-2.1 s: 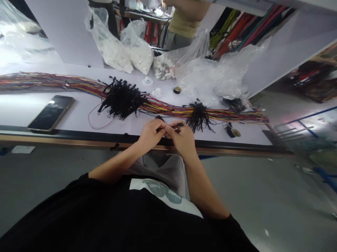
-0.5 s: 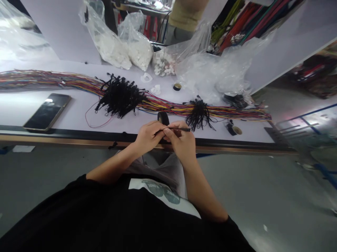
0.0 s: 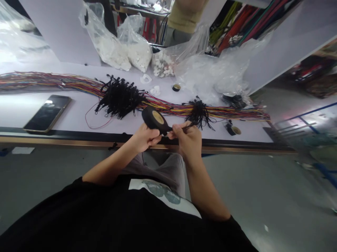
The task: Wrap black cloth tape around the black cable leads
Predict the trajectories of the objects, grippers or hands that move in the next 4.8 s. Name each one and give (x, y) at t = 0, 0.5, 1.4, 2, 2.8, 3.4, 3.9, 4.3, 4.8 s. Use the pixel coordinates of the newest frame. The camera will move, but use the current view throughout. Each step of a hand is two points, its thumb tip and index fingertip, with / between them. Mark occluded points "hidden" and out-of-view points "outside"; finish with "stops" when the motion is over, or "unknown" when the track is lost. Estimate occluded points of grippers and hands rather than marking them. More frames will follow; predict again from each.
black cloth tape roll: (155, 120) (163, 121) (165, 150) (162, 117) (155, 123) (167, 127) (156, 119) (162, 141) (165, 133)
black cable lead with connector: (176, 130) (172, 129) (179, 130) (182, 130) (187, 131) (189, 130) (186, 137) (193, 128) (186, 125)
left hand: (164, 131)/(164, 129) (166, 130)/(165, 130) (163, 163)/(168, 133) (164, 132)/(161, 123) (162, 130)/(166, 127) (165, 134)/(162, 133) (162, 122)/(164, 122) (168, 160)/(168, 130) (165, 131)/(165, 133)
right hand: (173, 123)/(175, 129) (171, 125)/(173, 132) (172, 126)/(176, 131) (170, 126)/(170, 129) (169, 130)/(174, 136) (171, 126)/(173, 131) (166, 130)/(168, 134) (174, 125)/(177, 132) (167, 127)/(168, 128)

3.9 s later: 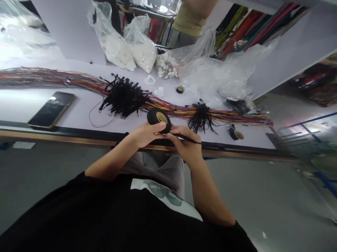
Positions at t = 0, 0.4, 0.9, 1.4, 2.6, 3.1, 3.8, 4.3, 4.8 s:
black cloth tape roll: (159, 120) (165, 143) (168, 134) (157, 122) (167, 131) (161, 133) (165, 130) (167, 127) (166, 119)
black cable lead with connector: (190, 139) (196, 131) (189, 128) (195, 136) (188, 127) (184, 127) (175, 110) (162, 111) (152, 112)
left hand: (166, 123)/(167, 123) (171, 162)/(171, 132) (168, 133)/(168, 135) (170, 132)/(170, 129) (163, 135)/(165, 133) (161, 129)/(162, 131) (158, 125)/(160, 124) (155, 130)/(153, 132) (156, 130)/(154, 134)
right hand: (169, 132)/(171, 136) (177, 127)/(180, 134) (170, 129)/(171, 130) (168, 133)/(171, 135) (172, 126)/(178, 131) (163, 130)/(165, 129) (163, 129)/(155, 122) (159, 131)/(156, 123) (157, 128)/(152, 123)

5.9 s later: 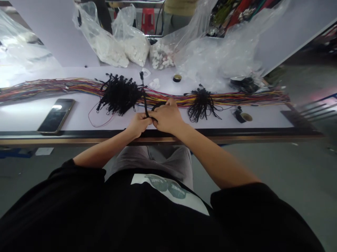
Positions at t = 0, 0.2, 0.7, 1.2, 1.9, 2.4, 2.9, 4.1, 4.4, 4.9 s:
black cloth tape roll: (160, 110) (155, 115) (159, 121) (164, 117) (172, 120) (175, 120) (208, 111) (188, 122) (182, 126) (180, 131)
black cable lead with connector: (145, 100) (143, 97) (156, 110) (144, 104) (173, 110) (171, 119) hidden hidden hidden hidden
black cable lead with connector: hidden hidden hidden hidden hidden hidden hidden (177, 108) (175, 120) (176, 121)
left hand: (151, 120)/(150, 122) (148, 118)/(146, 121) (148, 121)/(146, 124) (148, 124)/(148, 128) (163, 133)/(157, 140) (154, 125)/(156, 120) (126, 101)/(123, 105) (176, 111)/(173, 111) (174, 123)/(174, 122) (170, 128)/(173, 124)
right hand: (152, 117)/(148, 116) (150, 116)/(147, 115) (153, 118)/(153, 122) (154, 124)/(154, 126) (162, 117)/(162, 117) (168, 114)/(167, 116) (200, 105)/(198, 105) unknown

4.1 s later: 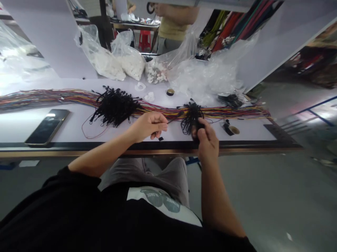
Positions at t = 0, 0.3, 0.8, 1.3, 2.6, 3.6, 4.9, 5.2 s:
black cloth tape roll: (179, 136) (174, 139) (172, 144) (171, 144) (163, 133) (165, 145) (153, 150) (165, 129)
black cable lead with connector: (168, 122) (167, 133) (168, 135) (171, 137) (169, 139) (172, 139) (175, 139) (175, 140)
left hand: (168, 125)/(165, 125) (166, 136)/(166, 136) (162, 141)/(165, 138) (164, 140)/(163, 140) (162, 141)/(162, 142) (164, 139)/(165, 140) (149, 168)/(159, 142) (162, 140)/(159, 138)

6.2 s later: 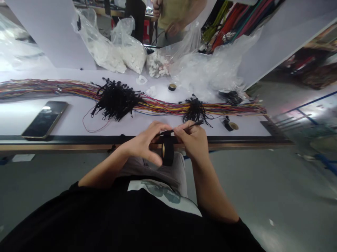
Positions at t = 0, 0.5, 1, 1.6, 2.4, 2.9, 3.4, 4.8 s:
black cloth tape roll: (167, 150) (163, 120) (156, 130) (160, 126) (155, 128) (171, 124) hidden (163, 127)
black cable lead with connector: (180, 130) (181, 134) (189, 130) (184, 137) (194, 131) (190, 126) (191, 129) (192, 128)
left hand: (167, 158)/(170, 131) (165, 133)/(164, 135) (169, 151)/(168, 136) (166, 132)/(165, 138) (168, 148)/(165, 128) (166, 132)/(167, 134) unknown

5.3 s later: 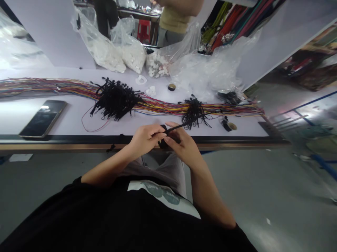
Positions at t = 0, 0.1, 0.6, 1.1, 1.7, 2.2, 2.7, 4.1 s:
black cloth tape roll: (164, 136) (165, 136) (167, 132) (161, 131) (161, 131) (164, 130) (165, 122) hidden
black cable lead with connector: (182, 125) (182, 126) (181, 118) (166, 113) (159, 112) (157, 119) (153, 114) (169, 119)
left hand: (163, 134)/(162, 138) (164, 135)/(162, 139) (161, 131)/(158, 132) (159, 129)/(154, 132) (153, 132)/(153, 137) (152, 139)/(149, 145) (155, 138)/(155, 139) (149, 137)/(150, 136)
right hand: (165, 138)/(164, 123) (166, 138)/(164, 121) (164, 132)/(161, 120) (159, 130)/(155, 116) (155, 134)/(156, 129) (157, 139)/(155, 131) (158, 132)/(155, 129) unknown

